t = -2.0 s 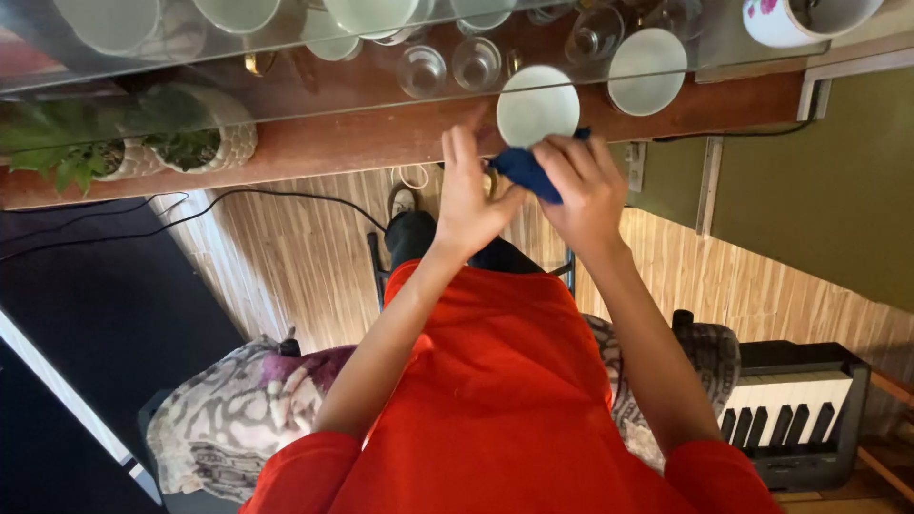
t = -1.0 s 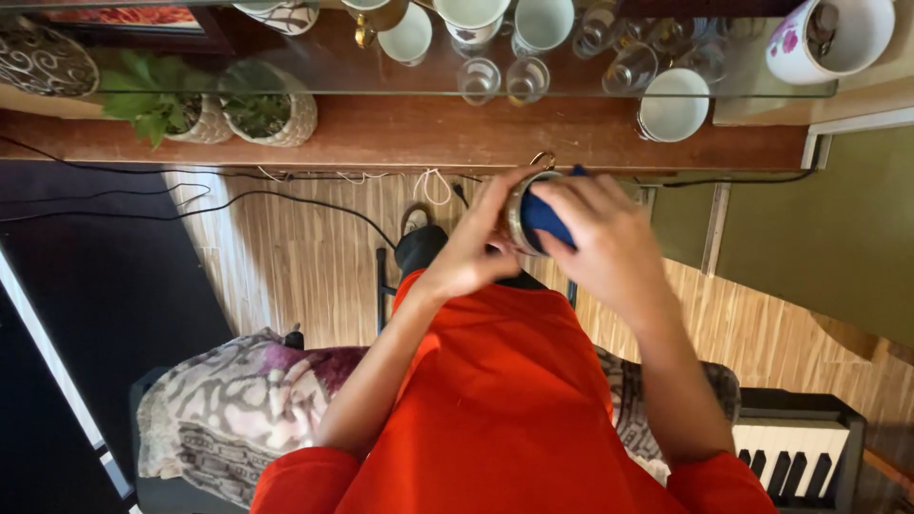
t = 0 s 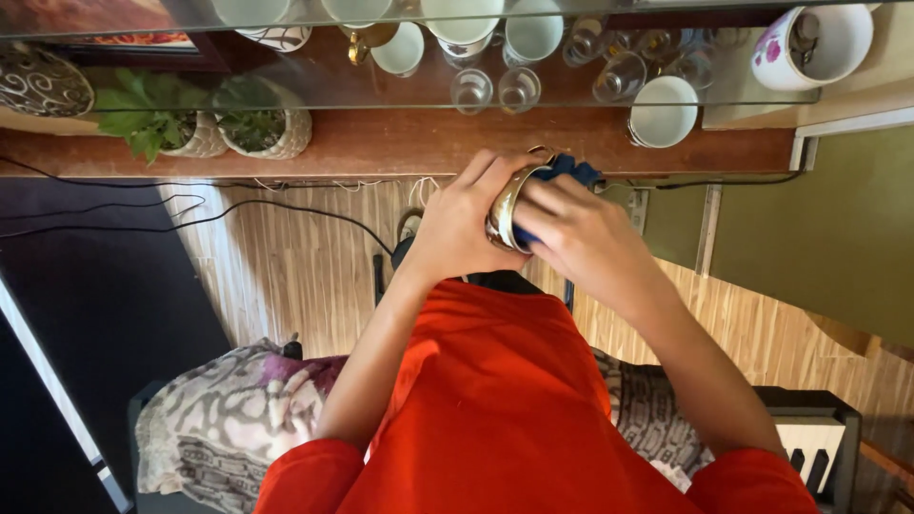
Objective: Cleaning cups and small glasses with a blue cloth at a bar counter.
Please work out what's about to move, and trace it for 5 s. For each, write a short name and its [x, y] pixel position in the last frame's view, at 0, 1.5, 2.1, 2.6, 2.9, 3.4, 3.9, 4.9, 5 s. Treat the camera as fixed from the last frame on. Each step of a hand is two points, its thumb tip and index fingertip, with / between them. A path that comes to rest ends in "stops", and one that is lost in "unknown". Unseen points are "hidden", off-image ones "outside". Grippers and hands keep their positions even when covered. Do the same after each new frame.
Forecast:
blue cloth: [560, 183] [565, 189] [577, 143] [540, 201] [569, 156] [584, 222] [627, 176] [588, 176] [582, 161]
large gold-patterned white cup: [514, 208] [530, 209] [528, 210] [514, 189] [524, 207] [523, 180] [523, 178] [548, 131] [550, 109]
left hand: [520, 251]/[538, 156] [549, 251]/[540, 154] [545, 247]/[544, 151] [535, 227]/[507, 139] [545, 238]/[538, 152] [548, 213]/[506, 133] [551, 225]/[509, 127] [565, 182]/[501, 74] [557, 162]/[492, 64]
right hand: [539, 239]/[520, 212] [549, 191]/[556, 155] [551, 204]/[536, 187] [535, 202]/[540, 173] [544, 211]/[530, 191] [597, 218]/[589, 193] [615, 170]/[649, 161] [558, 183]/[564, 155] [553, 168]/[562, 136]

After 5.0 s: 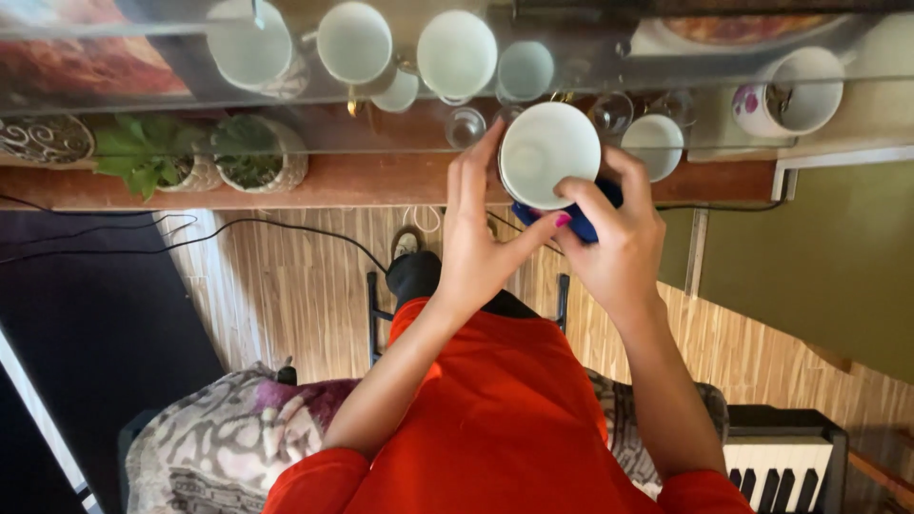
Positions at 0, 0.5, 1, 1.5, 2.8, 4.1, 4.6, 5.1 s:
blue cloth: [583, 213] [550, 161] [539, 169] [527, 160] [622, 226] [636, 231] [610, 288] [571, 281]
large gold-patterned white cup: [550, 156] [549, 79] [533, 58] [521, 41] [548, 77] stops
gold cup with white interior: [653, 146] [653, 146] [653, 146] [653, 146] [653, 146] [656, 185] [599, 223] [530, 269]
left hand: [558, 216]/[494, 123] [532, 192]/[503, 115] [522, 192]/[503, 121] [531, 181]/[505, 94] [601, 237]/[611, 210] [640, 235]/[620, 182] [575, 238]/[571, 187] [507, 270]/[516, 229]
right hand: [553, 216]/[563, 190] [531, 151]/[560, 117] [514, 174]/[545, 108] [504, 167]/[526, 87] [611, 219]/[637, 185] [654, 236]/[662, 210] [609, 277]/[619, 259] [578, 283]/[591, 273]

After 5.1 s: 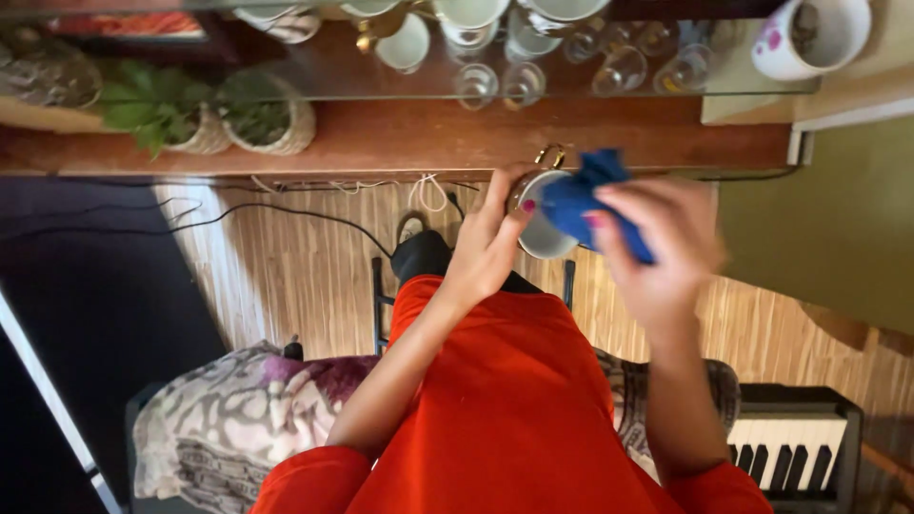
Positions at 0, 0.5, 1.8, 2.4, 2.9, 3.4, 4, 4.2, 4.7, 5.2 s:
blue cloth: [588, 204] [508, 199] [579, 216] [547, 246] [564, 196] [531, 204] [519, 201] [539, 192] [510, 209] [447, 196]
gold cup with white interior: [544, 214] [487, 193] [541, 198] [540, 192] [526, 182] [533, 179] [535, 177] [535, 183] [510, 191] [469, 195]
left hand: [522, 207]/[531, 167] [472, 205]/[462, 163] [536, 194]/[525, 157] [532, 192]/[525, 160] [514, 173]/[512, 148] [502, 169]/[506, 151] [517, 180]/[511, 144] [514, 176]/[499, 141] [500, 176]/[499, 163] [442, 172]/[442, 165]
right hand: [595, 208]/[609, 192] [496, 237]/[487, 189] [607, 190]/[606, 182] [534, 219]/[548, 187] [578, 181]/[579, 177] [533, 221]/[535, 176] [529, 221]/[529, 174] [546, 212]/[554, 177] [525, 218]/[514, 175] [450, 202]/[439, 174]

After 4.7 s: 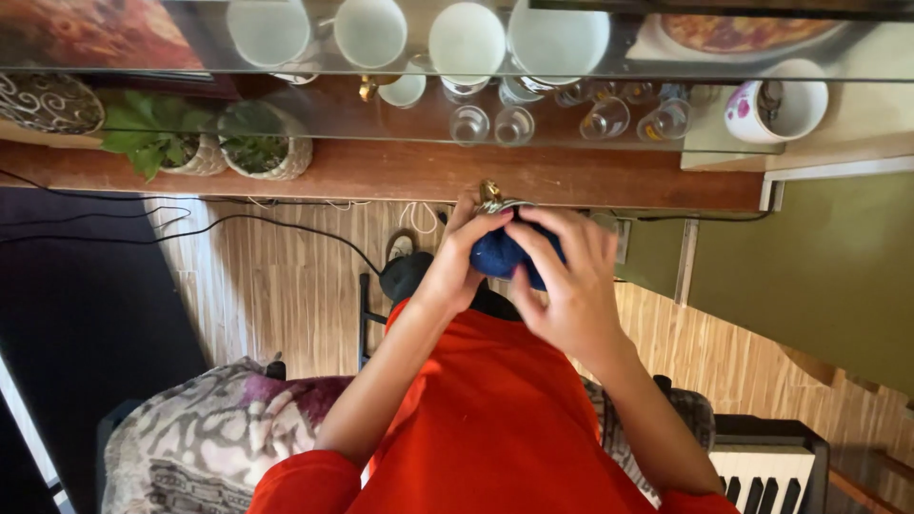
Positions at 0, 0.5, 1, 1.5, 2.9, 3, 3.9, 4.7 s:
blue cloth: [507, 254] [447, 238] [394, 232] [317, 230] [325, 274] [331, 239] [301, 276] [289, 225]
gold cup with white interior: [504, 226] [454, 228] [411, 209] [360, 213] [235, 232] [230, 232] [280, 261] [289, 205]
left hand: [496, 216]/[496, 201] [440, 209]/[440, 201] [396, 178]/[399, 178] [330, 178]/[347, 183] [233, 214]/[215, 267] [229, 207]/[214, 267] [261, 213]/[251, 262] [274, 208]/[273, 225]
right hand: [521, 262]/[513, 222] [448, 243]/[439, 218] [389, 237]/[383, 205] [307, 244]/[309, 179] [301, 244]/[312, 231] [332, 234]/[331, 224] [293, 287]/[276, 257] [290, 235]/[294, 196]

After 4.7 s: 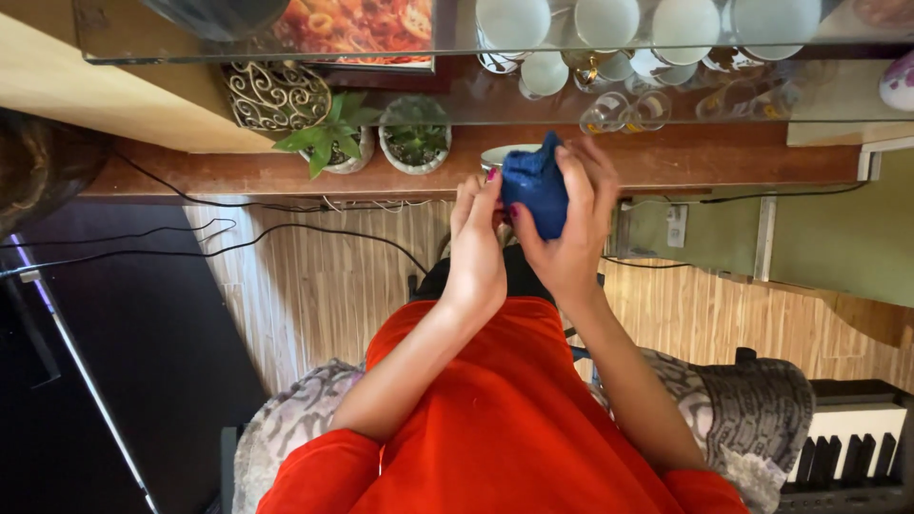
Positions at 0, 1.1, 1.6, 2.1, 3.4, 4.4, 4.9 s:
blue cloth: [536, 188] [594, 186] [583, 184] [560, 219] [538, 217] [610, 206] [806, 187]
gold cup with white interior: [508, 176] [534, 186] [534, 236] [516, 234] [503, 243] [540, 216] [729, 180]
left hand: [491, 180]/[491, 195] [501, 188]/[497, 204] [514, 213]/[503, 167] [486, 212]/[504, 158] [492, 209]/[493, 189] [528, 195]/[523, 179] [734, 176]/[716, 103]
right hand: [520, 201]/[563, 157] [580, 195]/[610, 142] [590, 192]/[588, 159] [548, 238]/[563, 186] [518, 233]/[544, 191] [577, 213]/[614, 175] [774, 183]/[804, 165]

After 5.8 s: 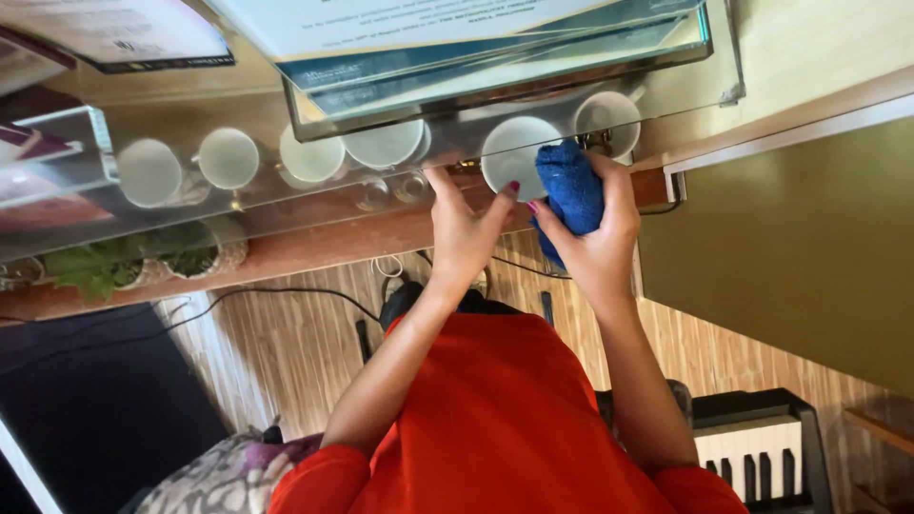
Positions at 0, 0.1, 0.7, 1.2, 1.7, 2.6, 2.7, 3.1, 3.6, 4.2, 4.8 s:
blue cloth: [570, 191] [571, 190] [554, 203] [540, 231] [383, 276] [286, 250] [287, 249] [284, 257] [265, 314] [218, 334] [171, 367]
gold cup with white interior: [520, 158] [521, 158] [536, 147] [540, 166] stops
small white cup: [303, 166] [303, 166] [303, 166] [303, 166] [303, 166] [303, 166] [302, 175] [310, 203] [286, 250] [276, 284] [252, 310]
left hand: [511, 186]/[460, 156] [516, 183]/[466, 154] [530, 185]/[488, 167] [499, 192]/[467, 170] [369, 275]/[365, 258] [266, 271]/[234, 249] [267, 269]/[238, 248] [267, 267]/[237, 250] [263, 276]/[260, 264] [214, 306]/[219, 296] [190, 320]/[200, 298]
right hand: [535, 202]/[583, 158] [537, 198]/[583, 156] [539, 210]/[566, 168] [521, 233]/[548, 194] [387, 289]/[369, 251] [298, 259]/[267, 214] [298, 258]/[269, 211] [301, 264]/[275, 239] [273, 319]/[240, 297] [243, 349]/[196, 305] [198, 395]/[140, 359]

